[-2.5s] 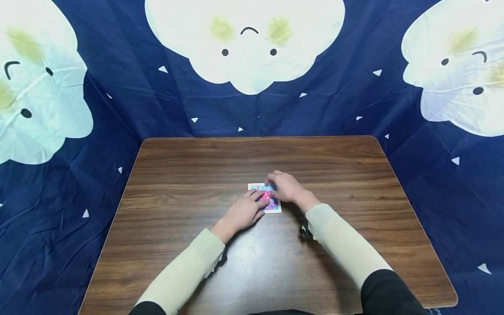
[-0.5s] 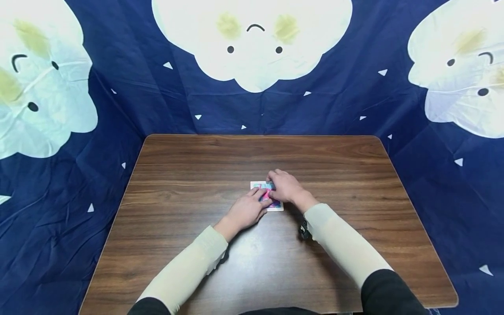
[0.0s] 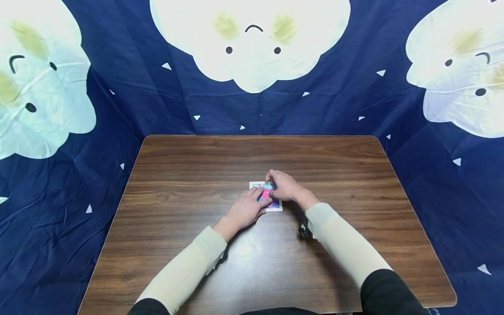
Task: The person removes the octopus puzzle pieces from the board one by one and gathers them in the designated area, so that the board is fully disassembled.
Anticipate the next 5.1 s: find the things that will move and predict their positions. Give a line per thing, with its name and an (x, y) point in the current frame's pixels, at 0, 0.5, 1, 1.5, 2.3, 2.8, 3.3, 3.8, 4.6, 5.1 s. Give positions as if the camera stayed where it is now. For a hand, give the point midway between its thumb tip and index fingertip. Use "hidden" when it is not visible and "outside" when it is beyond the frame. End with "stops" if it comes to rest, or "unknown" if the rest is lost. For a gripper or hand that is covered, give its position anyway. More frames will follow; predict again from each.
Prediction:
light blue corner puzzle piece: (272, 186) (274, 185) (273, 185) (273, 185) (275, 185) (284, 183) (309, 179) (323, 181) stops
right hand: (262, 188) (264, 185) (264, 185) (266, 185) (269, 185) (279, 181) (305, 177) (320, 179) (320, 180) (317, 177)

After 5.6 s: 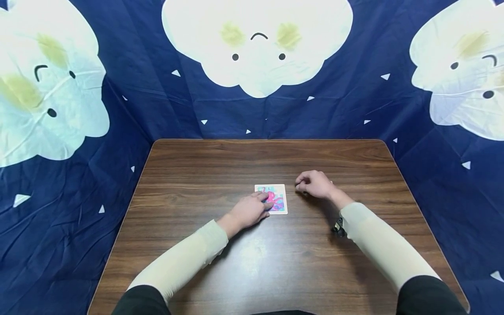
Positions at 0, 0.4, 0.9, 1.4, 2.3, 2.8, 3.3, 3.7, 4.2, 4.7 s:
blue and pink edge puzzle piece: (270, 190) (270, 190) (270, 190) (270, 190) (269, 190) (270, 190) (279, 186) (294, 185) (310, 182) (312, 183)
right hand: (291, 186) (273, 188) (268, 191) (268, 191) (266, 189) (266, 188) (277, 185) (292, 183) (308, 180) (310, 181)

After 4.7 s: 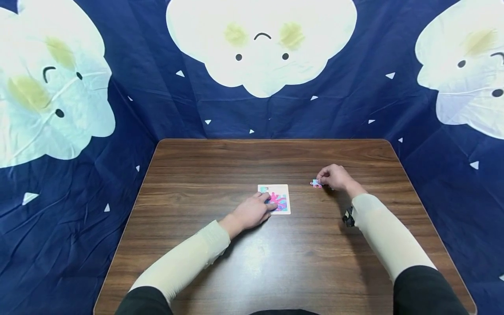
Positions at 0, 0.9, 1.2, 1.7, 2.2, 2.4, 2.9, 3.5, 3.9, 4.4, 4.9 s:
right hand: (313, 181) (318, 178) (324, 180) (326, 184) (323, 182) (314, 181) (285, 184) (267, 192) (264, 192) (260, 195) (261, 196)

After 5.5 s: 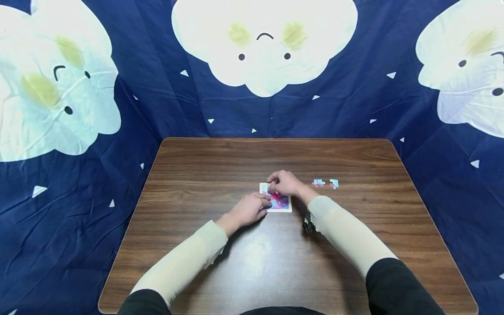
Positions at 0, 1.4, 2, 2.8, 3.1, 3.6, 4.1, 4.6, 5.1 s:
blue and pink corner puzzle piece: (267, 188) (280, 186) (307, 192) (329, 197) (332, 197) (336, 198) (325, 195) (307, 186) (302, 181)
left hand: (263, 209) (264, 212) (265, 214) (268, 218) stops
right hand: (262, 186) (274, 183) (301, 191) (326, 197) (329, 197) (333, 196) (321, 193) (303, 184) (298, 179)

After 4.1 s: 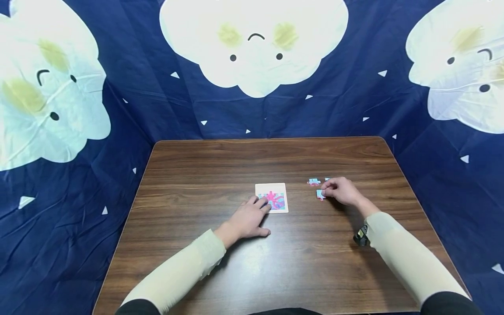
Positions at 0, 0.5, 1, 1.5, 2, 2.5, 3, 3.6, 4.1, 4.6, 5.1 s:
blue and pink corner puzzle piece: (320, 194) (302, 186) (297, 180) stops
right hand: (317, 192) (298, 184) (293, 179) (293, 179) (290, 180) (276, 194) stops

